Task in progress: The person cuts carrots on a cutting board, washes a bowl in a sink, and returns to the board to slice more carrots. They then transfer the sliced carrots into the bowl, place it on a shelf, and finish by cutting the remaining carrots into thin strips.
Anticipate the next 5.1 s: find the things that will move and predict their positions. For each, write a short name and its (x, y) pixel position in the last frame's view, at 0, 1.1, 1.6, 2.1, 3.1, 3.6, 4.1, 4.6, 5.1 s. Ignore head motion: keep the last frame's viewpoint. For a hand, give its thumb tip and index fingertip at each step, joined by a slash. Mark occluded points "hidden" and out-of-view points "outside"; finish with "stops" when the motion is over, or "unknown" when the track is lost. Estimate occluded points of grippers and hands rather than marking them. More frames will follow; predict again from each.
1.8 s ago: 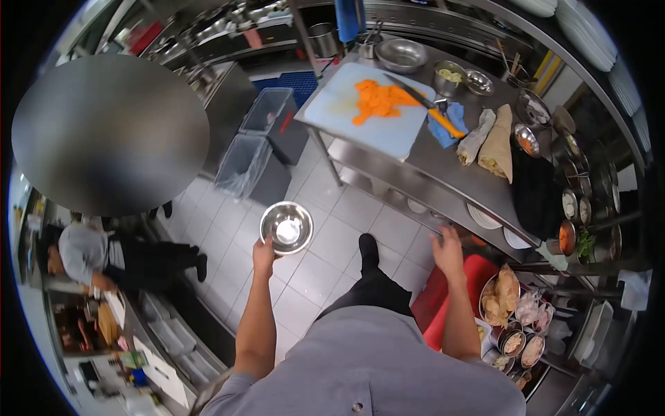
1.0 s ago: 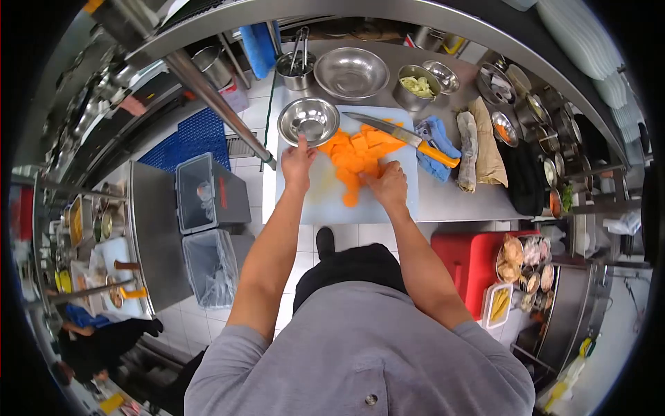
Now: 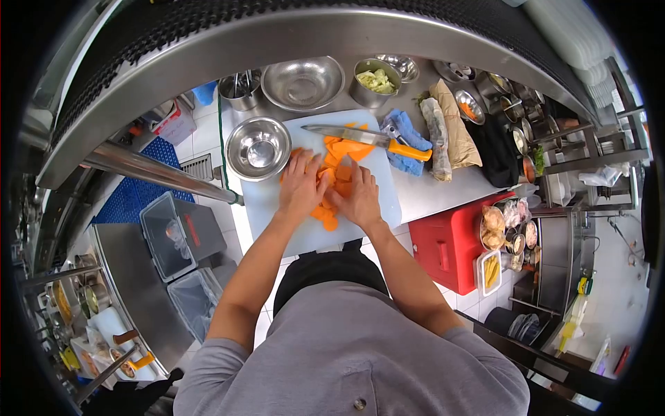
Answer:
small steel bowl: (258, 149) (258, 149) (258, 149) (258, 146) (337, 258) (324, 270) (320, 269) (311, 277) (352, 291)
pile of carrot slices: (329, 189) (322, 189) (317, 196) (317, 202) (318, 216) (316, 236) (312, 246) (307, 283) (349, 288)
left hand: (327, 173)/(321, 153) (316, 172)/(310, 156) (306, 160)/(307, 159) (255, 161)/(261, 167) (322, 259)/(325, 257) (312, 268)/(315, 264) (305, 266)/(307, 262) (302, 268)/(305, 264) (325, 292)/(326, 288)
right hand: (330, 192)/(347, 162) (319, 189)/(339, 163) (314, 169)/(318, 156) (316, 165)/(306, 160) (343, 212)/(346, 200) (333, 247)/(333, 236) (294, 215)/(290, 197) (306, 266)/(304, 251) (374, 269)/(375, 254)

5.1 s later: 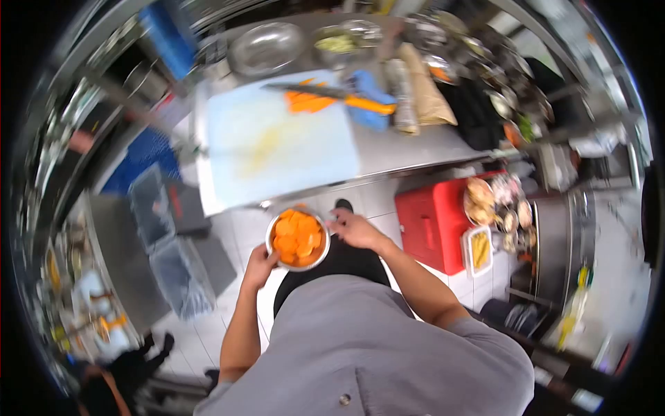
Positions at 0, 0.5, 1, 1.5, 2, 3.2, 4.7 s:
small steel bowl: (298, 238) (446, 150) (478, 82) hidden hidden (454, 62) (454, 62)
orange-handled chef's knife: (335, 95) (335, 95) (335, 95) (335, 95) (335, 95) (359, 140) (317, 129)
pile of carrot slices: (298, 237) (446, 149) (478, 81) hidden hidden (454, 62) (454, 62)
bunch of long carrot offcuts: (309, 101) (309, 101) (309, 101) (309, 101) (310, 104) (318, 93) (283, 128)
left hand: (280, 247)/(283, 244) (415, 156)/(413, 157) (455, 69)/(455, 74) (439, 90)/(436, 87) (346, 82)/(336, 81) (323, 98)/(317, 84) (271, 106)/(264, 102)
right hand: (329, 222)/(334, 209) (453, 138)/(454, 117) (489, 91)/(483, 90) (467, 68)/(460, 74) (428, 78)/(428, 75) (367, 164)/(370, 152) (330, 153)/(331, 136)

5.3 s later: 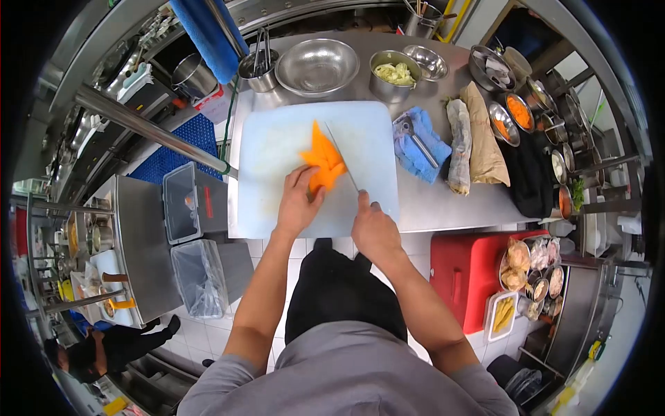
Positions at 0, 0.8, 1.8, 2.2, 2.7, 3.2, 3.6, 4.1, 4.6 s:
orange-handled chef's knife: (353, 183) (355, 171) (356, 171) (352, 172) (371, 174) (384, 166) (369, 162) (368, 184) (365, 161)
bunch of long carrot offcuts: (323, 161) (321, 165) (315, 161) (315, 166) (316, 169) (310, 168) stops
carrot wedge cut into thin strips: hidden hidden (339, 151) (334, 162) (338, 161) (358, 146) (358, 149) (361, 157) (358, 156)
left hand: (320, 184)/(315, 166) (330, 157)/(333, 154) (308, 133)/(300, 130) (324, 155)/(328, 145) (334, 151)/(340, 146) (342, 145)/(354, 136) (353, 153)/(358, 145) (357, 148)/(361, 144) (354, 146)/(360, 141)
right hand: (365, 214)/(370, 191) (360, 187)/(365, 183) (358, 191)/(367, 185) (357, 191)/(365, 184) (375, 193)/(382, 186) (386, 188)/(392, 183) (374, 184)/(381, 175) (366, 199)/(375, 195) (362, 182)/(370, 182)

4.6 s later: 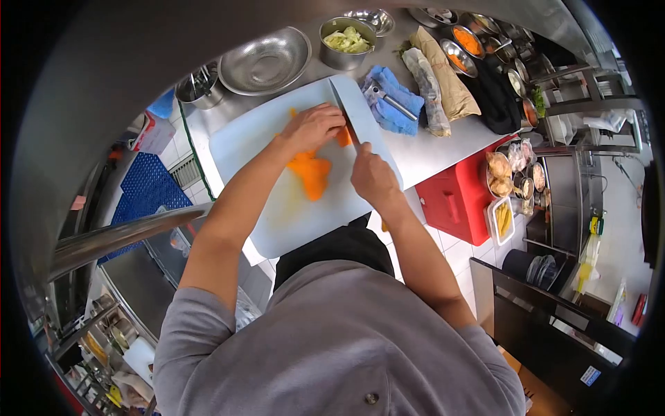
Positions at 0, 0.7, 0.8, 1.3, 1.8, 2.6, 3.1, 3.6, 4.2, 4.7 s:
orange-handled chef's knife: (354, 139) (354, 150) (349, 144) (349, 141) (344, 138) (342, 136) (340, 138) (350, 148) (373, 151) (365, 156)
carrot wedge cut into thin strips: (343, 135) (340, 131) (340, 131) (337, 127) (347, 122) (347, 121) (346, 121) (354, 121) (364, 117) (364, 117)
left hand: (337, 129)/(341, 122) (333, 121)/(337, 114) (332, 120)/(337, 113) (329, 116)/(333, 110) (327, 114)/(333, 107) (325, 111)/(329, 104) (323, 109)/(327, 103) (306, 138)/(290, 132) (323, 126)/(330, 111) (339, 128)/(340, 124)
right hand: (362, 162)/(367, 159) (358, 169)/(363, 164) (354, 169)/(358, 164) (352, 163)/(358, 156) (345, 161)/(354, 154) (342, 157)/(348, 143) (343, 158)/(352, 149) (358, 169)/(361, 161) (378, 167)/(380, 166) (376, 177)/(379, 170)

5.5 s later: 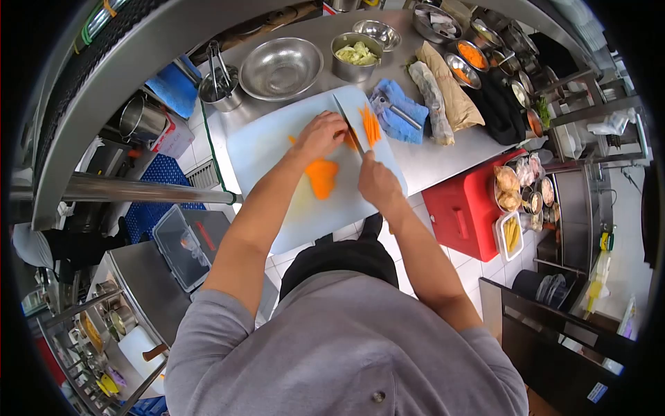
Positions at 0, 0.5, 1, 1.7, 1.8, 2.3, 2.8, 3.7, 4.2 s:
orange-handled chef's knife: (359, 149) (357, 150) (353, 138) (346, 147) (346, 142) (343, 146) (341, 143) (361, 151) (372, 154)
left hand: (343, 132)/(345, 127) (339, 128)/(341, 122) (336, 127)/(338, 121) (330, 124)/(335, 119) (330, 124)/(334, 120) (327, 123)/(331, 121) (326, 126)/(330, 123) (316, 148)/(307, 137) (338, 138)/(347, 125)
right hand: (369, 169)/(372, 162) (364, 169)/(369, 163) (358, 163)/(363, 156) (348, 165)/(356, 159) (347, 164)/(355, 157) (343, 165)/(353, 156) (342, 164)/(349, 157) (368, 168)/(371, 164) (380, 172)/(384, 167)

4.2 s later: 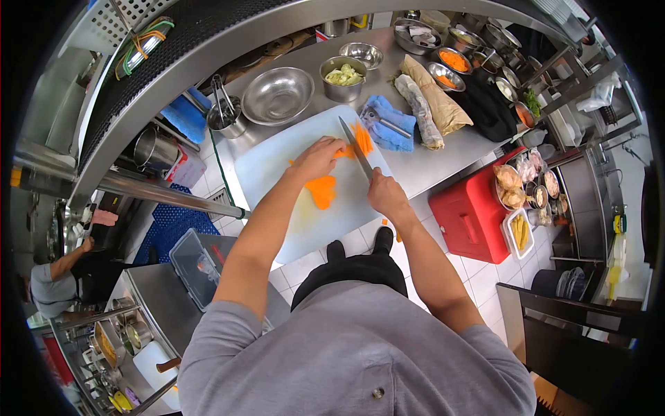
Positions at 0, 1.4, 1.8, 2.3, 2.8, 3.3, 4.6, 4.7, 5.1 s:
orange-handled chef's knife: (365, 164) (353, 168) (347, 158) (346, 165) (345, 170) (343, 166) (355, 171) stops
left hand: (333, 153)/(339, 141) (336, 154)/(338, 149) stops
right hand: (374, 180)/(378, 176) (359, 182)/(364, 177) (355, 178)/(359, 171) (354, 182)/(359, 175) (351, 185)/(356, 179) (349, 182)/(353, 178) (367, 187)/(369, 182) (366, 187)/(369, 183) (361, 185)/(364, 181)

